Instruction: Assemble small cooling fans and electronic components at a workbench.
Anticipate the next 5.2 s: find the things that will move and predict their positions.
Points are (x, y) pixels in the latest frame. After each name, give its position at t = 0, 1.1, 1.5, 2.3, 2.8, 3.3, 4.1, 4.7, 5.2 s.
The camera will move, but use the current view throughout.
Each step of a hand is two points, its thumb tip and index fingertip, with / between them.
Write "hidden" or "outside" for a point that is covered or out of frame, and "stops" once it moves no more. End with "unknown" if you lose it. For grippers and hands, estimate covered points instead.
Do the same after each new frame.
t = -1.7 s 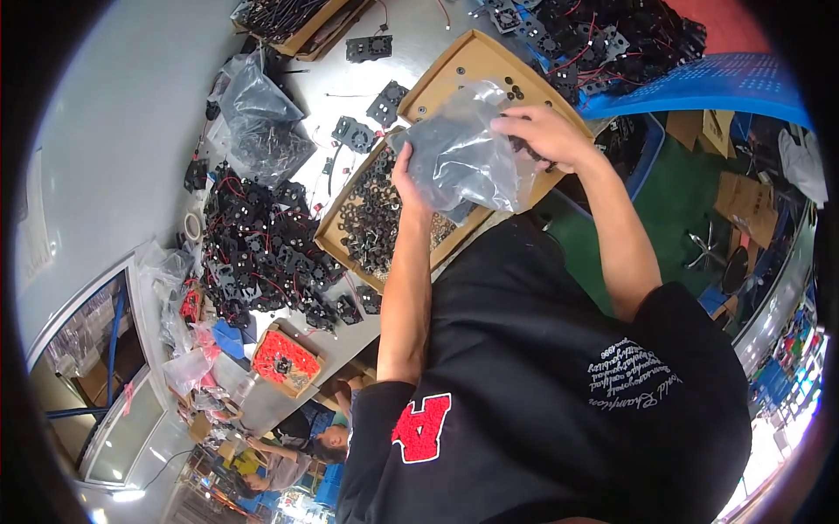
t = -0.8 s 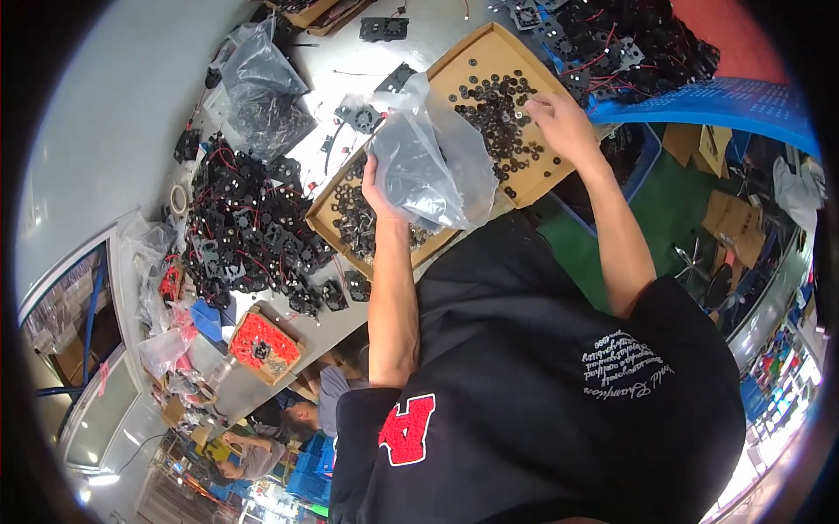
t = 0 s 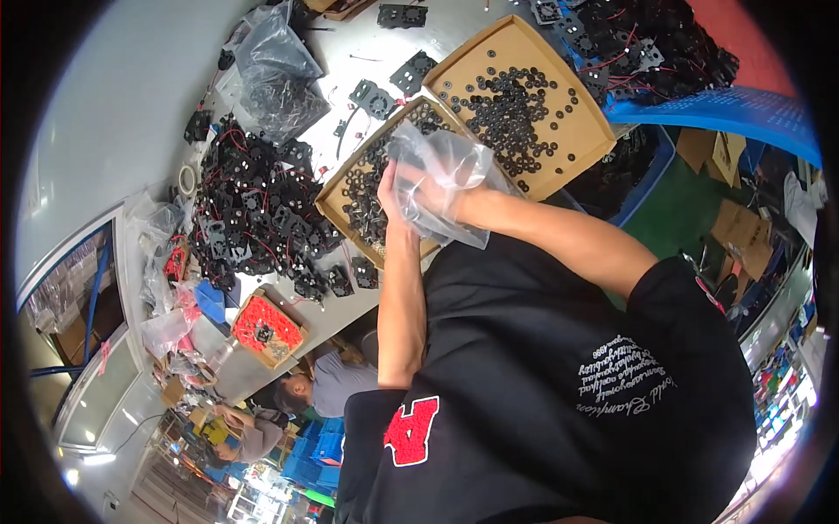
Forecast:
clear plastic bag: (439, 181) (463, 174) (446, 196) (303, 190) (166, 151) hidden hidden hidden hidden
left hand: (394, 159)/(415, 144) (404, 157)/(426, 143) (383, 173)/(408, 148) (290, 206)/(305, 164) (379, 358)/(381, 352) (344, 314)/(352, 308) (434, 137)/(424, 135) (420, 133)/(411, 123) (486, 281)/(475, 275)
right hand: (408, 192)/(402, 164) (527, 79)/(526, 94) (550, 83)/(551, 85) (270, 195)/(283, 181) (145, 145)/(150, 136) (406, 102)/(401, 96) (551, 92)/(552, 82) (536, 89)/(535, 78) (505, 273)/(498, 263)

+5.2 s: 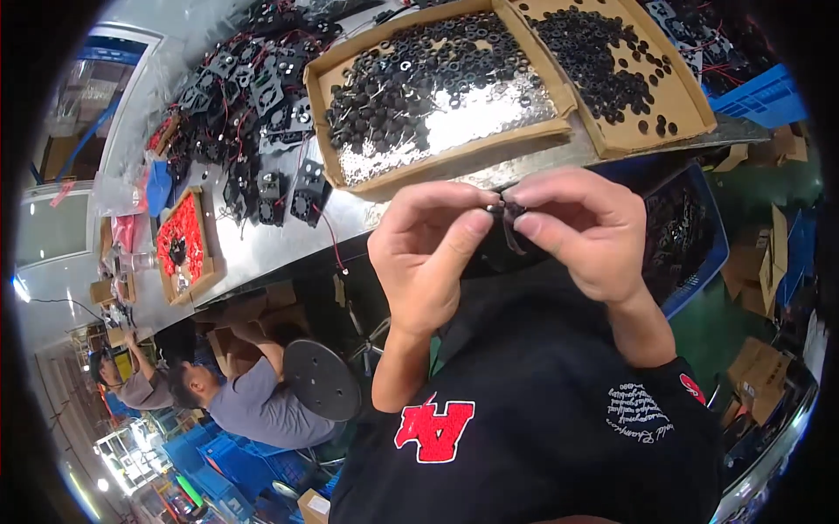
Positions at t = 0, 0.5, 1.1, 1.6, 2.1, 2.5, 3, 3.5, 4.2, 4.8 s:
black knob screw: (496, 207) (460, 321) (474, 329) hidden hidden hidden hidden hidden hidden hidden
left hand: (485, 220)/(467, 193) (444, 324)/(421, 313) (467, 327)/(452, 313) (425, 300)/(426, 285) (476, 244)/(473, 242) (452, 289)/(451, 283) (267, 360)/(272, 353) (464, 248)/(462, 240) (541, 233)/(541, 222) (515, 228)/(512, 208)
right hand: (528, 229)/(523, 191) (489, 319)/(494, 263) (491, 333)/(481, 324) (451, 314)/(443, 300) (620, 71)/(623, 61) (644, 105)/(648, 94) (658, 99)/(662, 93) (635, 95)/(640, 83) (648, 115)/(648, 94) (592, 95)/(589, 88)

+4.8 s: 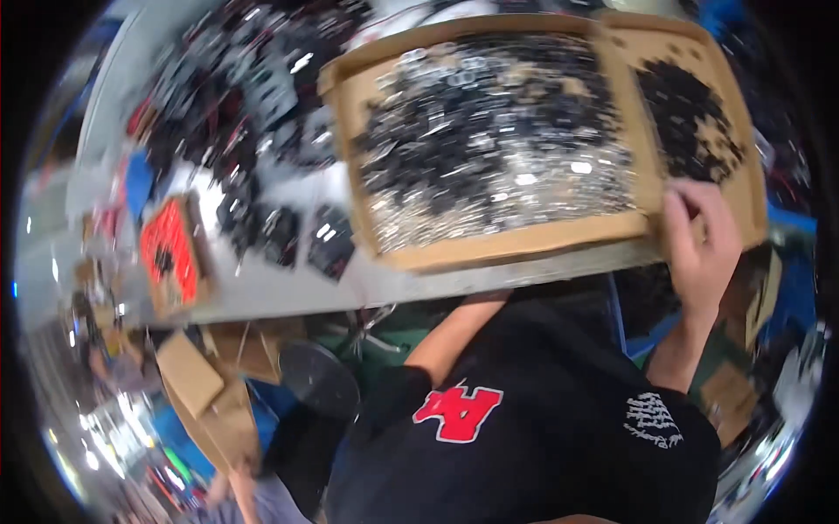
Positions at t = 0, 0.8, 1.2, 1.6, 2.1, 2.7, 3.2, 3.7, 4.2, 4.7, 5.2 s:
black fan assembly with bracket and red wire: (330, 242) (332, 244) (305, 261) (334, 358) (340, 332) (390, 324) (444, 308) (510, 269) (493, 271) (464, 279) (471, 280)
black knob screw: hidden hidden hidden hidden hidden hidden hidden (547, 245) (546, 252) (533, 260) (541, 271)
left hand: (536, 258)/(536, 237) (364, 263)/(308, 245) (339, 266)/(289, 271) (354, 368)/(350, 297) (354, 332)/(367, 290) (337, 299)/(434, 288) (490, 301)/(484, 281) (547, 259)/(537, 235) (533, 260)/(536, 235) (515, 264)/(528, 250) (522, 272)/(534, 263)
right hand: (678, 195)/(677, 185) (586, 216)/(586, 204) (567, 222)/(566, 213) (594, 202)/(589, 190) (623, 182)/(623, 167) (508, 88)/(513, 72) (529, 81)/(540, 78) (611, 215)/(610, 199) (702, 138)/(705, 129) (720, 142)/(724, 144) (601, 280)/(586, 251)

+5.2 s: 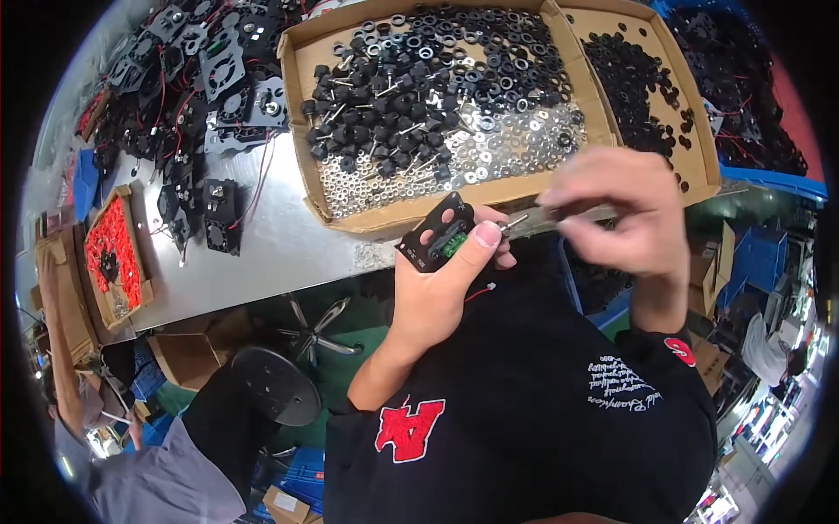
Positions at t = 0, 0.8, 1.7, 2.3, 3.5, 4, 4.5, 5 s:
black fan assembly with bracket and red wire: (439, 234) (451, 247) (471, 226) (483, 232) (465, 230) (461, 230) (423, 247) (424, 227)
black knob screw: (511, 224) (523, 195) (498, 235) (508, 235) hidden hidden hidden hidden
left hand: (493, 224)/(501, 219) (415, 218)/(474, 199) (481, 226)/(457, 190) (535, 249)/(461, 188) (468, 228)/(444, 181) (462, 247)/(413, 212) (435, 254)/(383, 230) (422, 226)/(381, 196)
right hand: (575, 226)/(558, 196) (536, 198)/(506, 176) (513, 247)/(510, 215) (522, 247)/(520, 218) (566, 98)/(564, 82) (543, 38)/(553, 32) (542, 42)/(533, 28) (465, 261)/(441, 232)

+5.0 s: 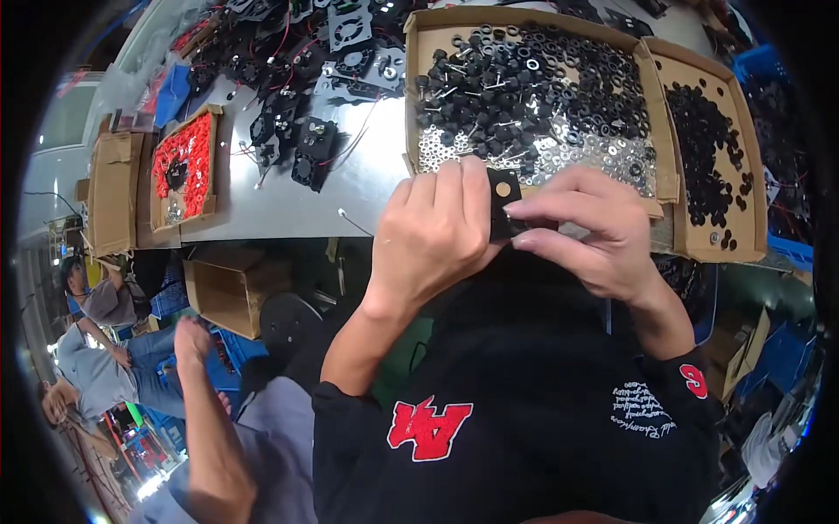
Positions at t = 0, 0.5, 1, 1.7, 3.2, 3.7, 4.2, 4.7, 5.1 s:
black fan assembly with bracket and red wire: (501, 206) (501, 217) (510, 223) (526, 211) (470, 239) (525, 204) (549, 193) (552, 202) (554, 198)
small silver nut: hidden hidden hidden hidden hidden (528, 210) (549, 212) (555, 209) (557, 208)
left hand: (499, 205)/(471, 167) (504, 225)/(482, 169) (506, 232)/(493, 175) (494, 204)/(491, 183) (458, 250)/(440, 212) (491, 184)/(485, 171) (522, 180)/(505, 183) (521, 183)/(510, 180) (524, 186)/(513, 177)
right hand: (531, 241)/(518, 207) (573, 230)/(574, 202) (614, 163)/(618, 154) (538, 236)/(539, 227) (472, 150)/(475, 141) (553, 226)/(542, 205) (559, 221)/(559, 203) (564, 246)/(575, 202) (557, 226)/(579, 163)

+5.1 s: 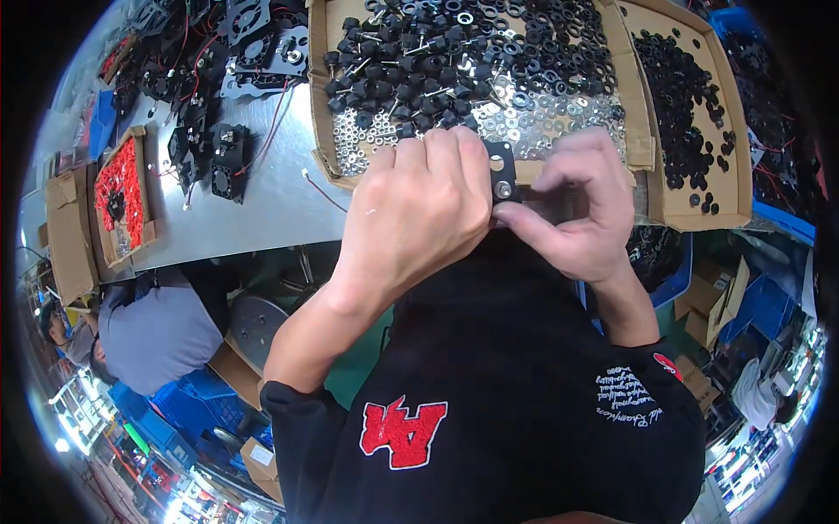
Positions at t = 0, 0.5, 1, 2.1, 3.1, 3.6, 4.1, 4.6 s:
black fan assembly with bracket and red wire: (501, 177) (495, 177) (482, 175) hidden (421, 161) (199, 130) stops
small silver nut: (503, 190) (498, 181) (486, 181) hidden hidden hidden hidden hidden
left hand: (462, 166)/(448, 157) (460, 189)/(447, 152) (459, 199)/(437, 161) (437, 181)/(408, 173) (417, 185)/(392, 147) (226, 136)/(182, 137) (202, 147)/(181, 145) (483, 234)/(476, 233)
right hand: (506, 209)/(528, 135) (497, 204)/(532, 125) (498, 210)/(540, 130) (468, 211)/(469, 185) (440, 191)/(432, 123) (611, 188)/(632, 167) (767, 114)/(786, 132) unknown

